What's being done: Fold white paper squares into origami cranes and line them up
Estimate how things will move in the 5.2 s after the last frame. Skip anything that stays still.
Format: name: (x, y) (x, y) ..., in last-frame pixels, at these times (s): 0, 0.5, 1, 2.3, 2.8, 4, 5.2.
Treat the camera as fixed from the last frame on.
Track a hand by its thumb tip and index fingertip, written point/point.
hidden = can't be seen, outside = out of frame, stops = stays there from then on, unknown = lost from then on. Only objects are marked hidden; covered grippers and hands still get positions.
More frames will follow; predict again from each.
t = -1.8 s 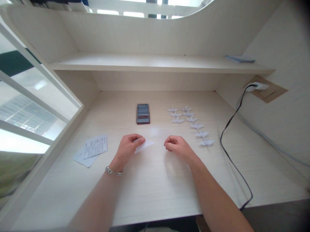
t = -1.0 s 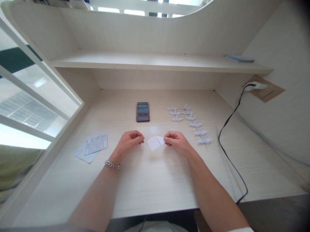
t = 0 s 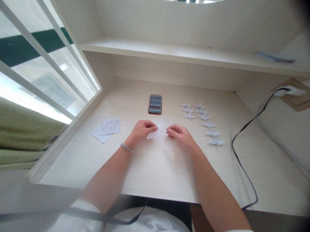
white folded origami paper: (155, 133) (165, 133) (162, 135) (161, 135) (160, 134) (160, 131) (160, 129)
left hand: (158, 128)/(157, 130) (165, 132)/(166, 127) (162, 133)/(163, 131) (163, 129)/(162, 127) (162, 127)/(162, 125) (163, 129)/(161, 124) (164, 129)/(162, 127)

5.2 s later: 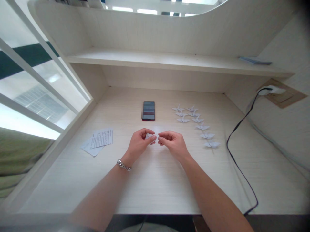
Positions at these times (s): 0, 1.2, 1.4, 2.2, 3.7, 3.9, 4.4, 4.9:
right hand: (160, 139)/(159, 136) (160, 139)/(159, 136) (162, 137)/(160, 135) (160, 139)/(160, 135) (160, 138)/(161, 135) (159, 139)/(159, 142) stops

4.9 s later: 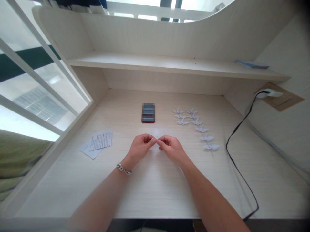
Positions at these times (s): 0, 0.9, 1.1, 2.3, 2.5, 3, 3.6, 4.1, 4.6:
white folded origami paper: (155, 145) (154, 140) (154, 142) (155, 141) (156, 147) (160, 142) (158, 142) (151, 139) (159, 139)
left hand: (157, 140)/(157, 142) (152, 136)/(152, 137) (153, 137)/(153, 139) (154, 137)/(154, 139) (157, 143)/(157, 145) (152, 142)/(156, 142) (155, 141)/(156, 142) (150, 135)/(149, 136) (158, 140)/(156, 142)
right hand: (159, 141)/(158, 144) (160, 140)/(160, 143) (160, 143)/(159, 145) (161, 138)/(161, 140) (161, 142)/(160, 144) (166, 139)/(166, 142) (166, 138)/(165, 141) (165, 143)/(164, 144) (162, 137)/(161, 140)

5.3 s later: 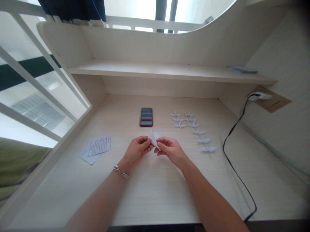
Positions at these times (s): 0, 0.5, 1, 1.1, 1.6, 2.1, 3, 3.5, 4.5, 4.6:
white folded origami paper: (153, 140) (154, 140) (153, 139) (153, 139) (156, 141) (155, 143) (159, 148) (159, 148) (157, 137) (156, 138)
left hand: (151, 141)/(153, 141) (152, 141)/(155, 141) (155, 143)/(154, 136) (155, 143)/(154, 136) (159, 147)/(158, 136) (152, 140)/(155, 139) (155, 146)/(156, 141) (155, 145)/(155, 143) (154, 143)/(153, 139) (156, 145)/(155, 139)
right hand: (158, 145)/(155, 144) (159, 145)/(156, 144) (158, 143)/(155, 144) (159, 143)/(156, 143) (159, 144)/(156, 142) (160, 144)/(154, 140) (161, 146)/(156, 142) (160, 146)/(156, 143) (159, 143)/(162, 132) (159, 143)/(161, 132)

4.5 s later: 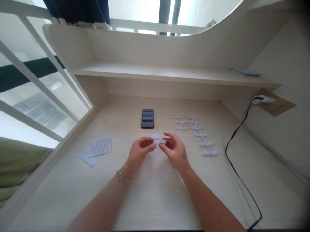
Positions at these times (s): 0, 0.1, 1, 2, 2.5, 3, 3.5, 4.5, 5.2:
left hand: (156, 146)/(155, 141) (158, 148)/(157, 142) (159, 146)/(158, 139) (159, 147)/(159, 140) (159, 148)/(160, 141) (159, 147)/(160, 141) (160, 148)/(160, 142) (162, 148)/(161, 148) (161, 147)/(161, 150)
right hand: (161, 145)/(164, 134) (160, 145)/(163, 134) (162, 143)/(159, 138) (161, 143)/(160, 140) (161, 143)/(162, 140) (161, 143)/(159, 140) (161, 143)/(162, 140) (165, 139)/(167, 140) (163, 140)/(165, 140)

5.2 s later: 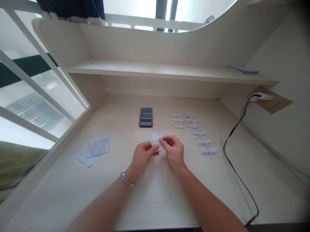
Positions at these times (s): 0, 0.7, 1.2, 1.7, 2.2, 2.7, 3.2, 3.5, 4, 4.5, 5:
white folded origami paper: (157, 144) (157, 144) (158, 146) (157, 145) (154, 140) (154, 139) (153, 140) (153, 140) (155, 140) stops
left hand: (159, 147)/(159, 150) (160, 146)/(157, 153) (156, 144)/(157, 147) (161, 151)/(159, 151) (157, 145)/(157, 148) (157, 144)/(157, 145) (156, 144)/(155, 148) (155, 144)/(154, 148) (157, 146)/(156, 146) (155, 145)/(153, 148) (144, 136)/(143, 139)
right hand: (162, 139)/(163, 139) (161, 141)/(164, 139) (161, 141)/(164, 140) (160, 143)/(162, 141) (156, 146)/(159, 137) (156, 144)/(158, 141) (160, 139)/(158, 144) (157, 143)/(157, 146) (158, 141)/(158, 146) (157, 142)/(158, 148) (155, 144)/(158, 150)

